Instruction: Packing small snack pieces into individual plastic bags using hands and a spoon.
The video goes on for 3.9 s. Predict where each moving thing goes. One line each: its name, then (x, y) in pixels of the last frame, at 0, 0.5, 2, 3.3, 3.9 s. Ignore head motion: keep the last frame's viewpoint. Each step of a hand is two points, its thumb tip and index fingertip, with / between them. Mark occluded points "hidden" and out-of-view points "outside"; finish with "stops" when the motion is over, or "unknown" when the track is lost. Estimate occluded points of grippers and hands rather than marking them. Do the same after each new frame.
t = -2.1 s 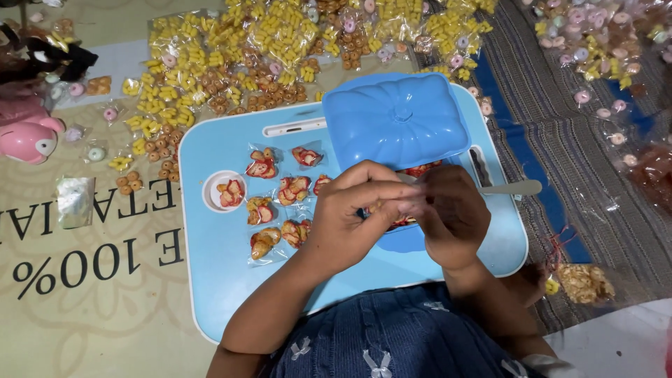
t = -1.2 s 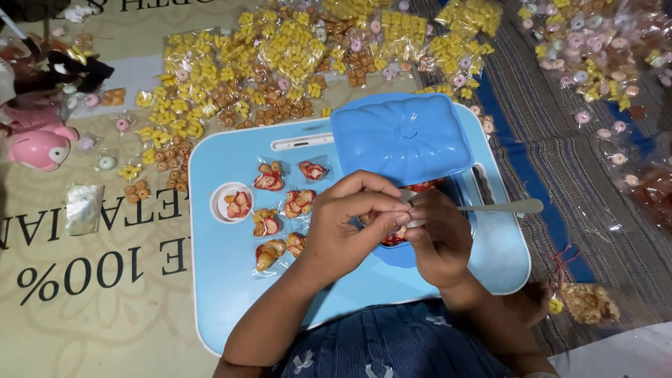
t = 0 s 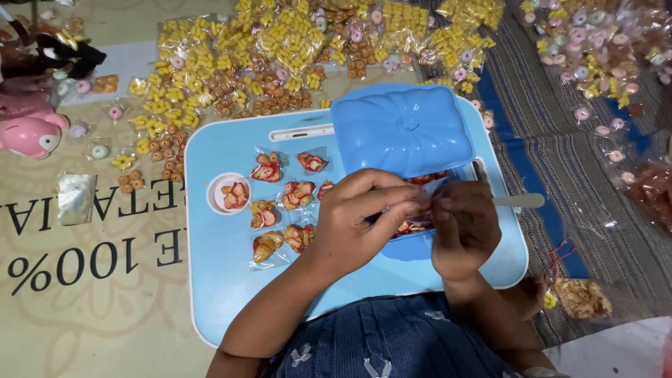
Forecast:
small clear bag of red snacks: (422, 207) (412, 215) (414, 225) (266, 144) (266, 144)
left hand: (416, 201)/(421, 187) (406, 201)/(413, 195) (426, 230)/(424, 219) (370, 268)/(377, 240) (355, 241)/(369, 226)
right hand: (445, 204)/(441, 207) (453, 201)/(448, 203) (433, 234)/(436, 220) (463, 204)/(479, 214) (433, 202)/(417, 205)

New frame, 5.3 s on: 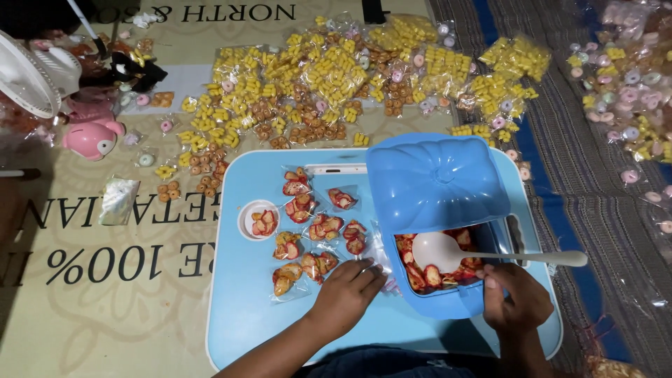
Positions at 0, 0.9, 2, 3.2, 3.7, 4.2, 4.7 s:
small clear plastic bag: hidden hidden (434, 266) (455, 275) (456, 264) (451, 263) (402, 214)
left hand: (376, 289)/(382, 274) (406, 325)/(415, 320) (416, 281)/(438, 252) (425, 296)/(466, 282) (469, 291)/(472, 281) (441, 291)/(442, 285) (394, 236)/(389, 230)
right hand: (489, 277)/(491, 270) (468, 278)/(467, 277) (430, 278)/(436, 277) (439, 291)/(443, 278) (466, 296)/(473, 286) (457, 297)/(464, 283) (579, 265)/(610, 250)

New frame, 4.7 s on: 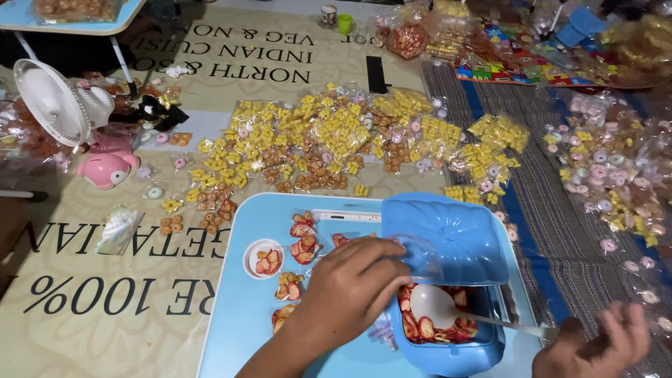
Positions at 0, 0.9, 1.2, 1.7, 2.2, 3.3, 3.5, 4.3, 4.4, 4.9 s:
white plastic spoon: (485, 319) (491, 329) (552, 356) (588, 284) hidden (517, 288) (526, 292) (553, 287) (553, 289) (545, 320)
small clear plastic bag: (416, 257) (416, 259) (416, 258) (416, 249) (421, 256) (435, 263) (428, 261) (429, 270) (430, 273) (433, 266)
left hand: (407, 278)/(402, 271) (411, 281)/(411, 271) (404, 282)/(408, 270) (405, 277)/(402, 266) (407, 284)/(404, 275) (420, 280)/(418, 272) (418, 275)/(413, 270) (432, 281)/(430, 280) stops
right hand: (578, 326)/(606, 311) (568, 372)/(622, 341) outside/(593, 374) (612, 335)/(629, 322) (497, 294)/(505, 263) (587, 293)/(596, 280) (617, 310)/(622, 286) outside/(634, 352) outside/(653, 360) outside

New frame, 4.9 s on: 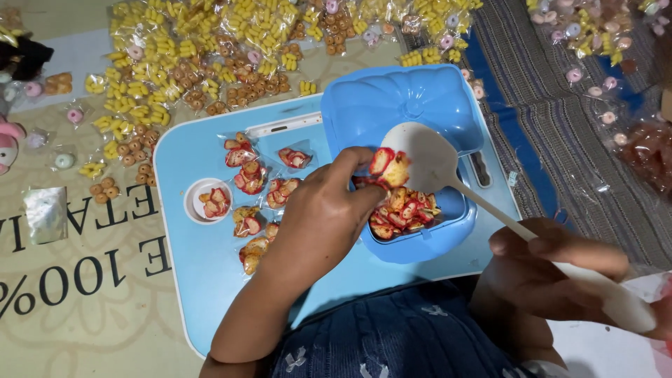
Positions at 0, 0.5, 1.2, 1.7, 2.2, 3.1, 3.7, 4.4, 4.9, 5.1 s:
white plastic spoon: (502, 217) (520, 214) (500, 173) (465, 175) (470, 181) (514, 209) (472, 233) (470, 192) (477, 191) (477, 191)
small clear plastic bag: (378, 178) (384, 178) (369, 171) (366, 166) (357, 156) (386, 180) (392, 168) (396, 169) (422, 200) (413, 196)
left hand: (378, 199)/(374, 194) (382, 205)/(379, 201) (362, 191)/(355, 186) (361, 187)/(354, 182) (357, 176)/(350, 172) (393, 200)/(391, 190) (392, 193)/(389, 186) (398, 190)/(390, 187) (424, 221)/(424, 214) (422, 217)/(423, 205)
right hand: (593, 307)/(658, 298) (587, 336)/(589, 288) (585, 151)/(592, 125) (544, 152)/(549, 130) (552, 156)/(561, 135) (618, 281)/outside (510, 311)/(554, 330) (546, 168)/(555, 143) (420, 266)/(423, 160) (409, 238)/(407, 179)

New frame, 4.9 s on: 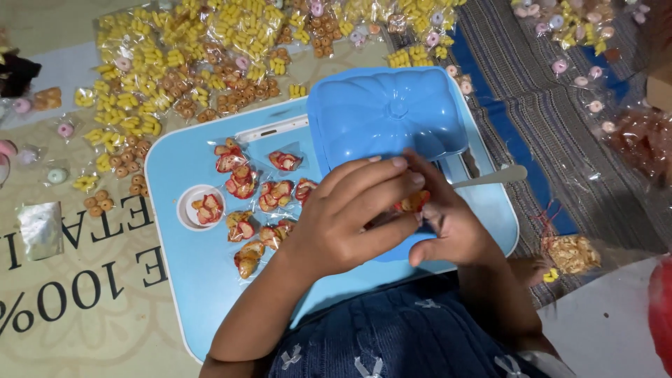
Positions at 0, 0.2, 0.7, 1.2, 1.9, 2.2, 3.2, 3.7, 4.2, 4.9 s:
small clear plastic bag: (412, 197) (403, 194) (395, 179) (402, 198) (383, 200) (383, 202) (386, 184) (381, 188) (371, 204) (374, 205)
left hand: (413, 218)/(414, 211) (411, 214)/(412, 203) (400, 209)/(387, 133) (385, 194)/(382, 137) (369, 182)/(375, 145) (364, 186)/(372, 150) (403, 219)/(392, 135) (390, 208)/(390, 142) (382, 221)/(380, 170) (384, 220)/(378, 176)
right hand: (412, 263)/(413, 157) (401, 236)/(398, 177) (395, 216)/(404, 148) (388, 226)/(404, 157) (389, 227)/(379, 178) (386, 240)/(373, 193) (406, 208)/(403, 186) (445, 197)/(451, 167) (522, 183)/(516, 154) (461, 194)/(445, 174)

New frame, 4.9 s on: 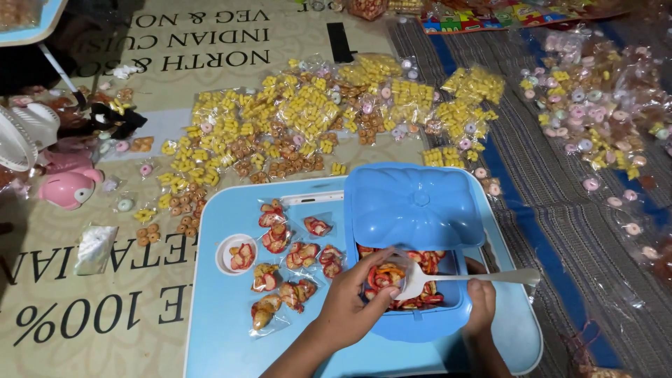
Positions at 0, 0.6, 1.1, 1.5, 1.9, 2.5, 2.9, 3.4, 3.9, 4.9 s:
white plastic spoon: (459, 277) (459, 277) (454, 272) (486, 303) (490, 303) (453, 309) (459, 310) (524, 308) (498, 319) (500, 293)
small clear plastic bag: (385, 276) (384, 274) (381, 271) (378, 264) (382, 272) (376, 278) (377, 278) (381, 277) (384, 277) (394, 268)
left hand: (393, 291)/(391, 251) (392, 288)/(388, 249) (389, 284)/(384, 244) (385, 282)/(382, 240) (388, 287)/(385, 252) (387, 288)/(387, 257) (388, 291)/(393, 253) (386, 292)/(393, 253) (393, 290)/(394, 249) (404, 286)/(405, 243)
right hand: (474, 283)/(459, 260) (466, 281)/(452, 262) (461, 278)/(469, 256) (530, 320)/(548, 311) (556, 341)/(592, 344) (527, 334)/(551, 346) (528, 345)/(554, 343) outside/(646, 363) (579, 369)/(601, 367) (541, 369)/(563, 364)

